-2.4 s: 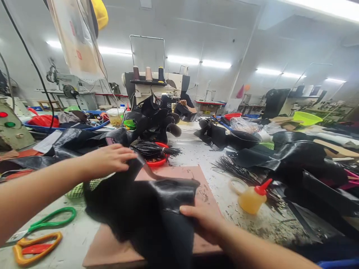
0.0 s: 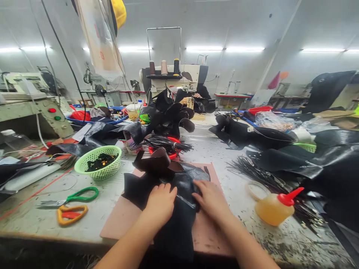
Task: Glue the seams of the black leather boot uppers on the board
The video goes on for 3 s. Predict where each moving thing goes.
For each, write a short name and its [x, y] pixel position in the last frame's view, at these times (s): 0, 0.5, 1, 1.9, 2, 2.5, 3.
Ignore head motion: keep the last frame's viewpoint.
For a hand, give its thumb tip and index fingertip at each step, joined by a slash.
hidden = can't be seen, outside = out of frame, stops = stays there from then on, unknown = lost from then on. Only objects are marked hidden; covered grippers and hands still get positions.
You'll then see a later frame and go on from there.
black leather boot upper: [167, 196] [166, 191] [164, 189] [160, 187] stops
yellow glue bottle with red nozzle: [275, 208] [278, 200] [262, 165] [231, 165] [231, 165] [232, 167] [231, 169]
left hand: [174, 197]/[178, 189] [196, 194]/[196, 180] [192, 207]/[197, 186] [189, 212]/[197, 182] stops
right hand: [197, 192]/[194, 179] [265, 201]/[256, 199] [257, 168]/[270, 161] [230, 166]/[237, 167] [230, 166]/[237, 167] [232, 168]/[238, 169] [231, 170]/[238, 171]

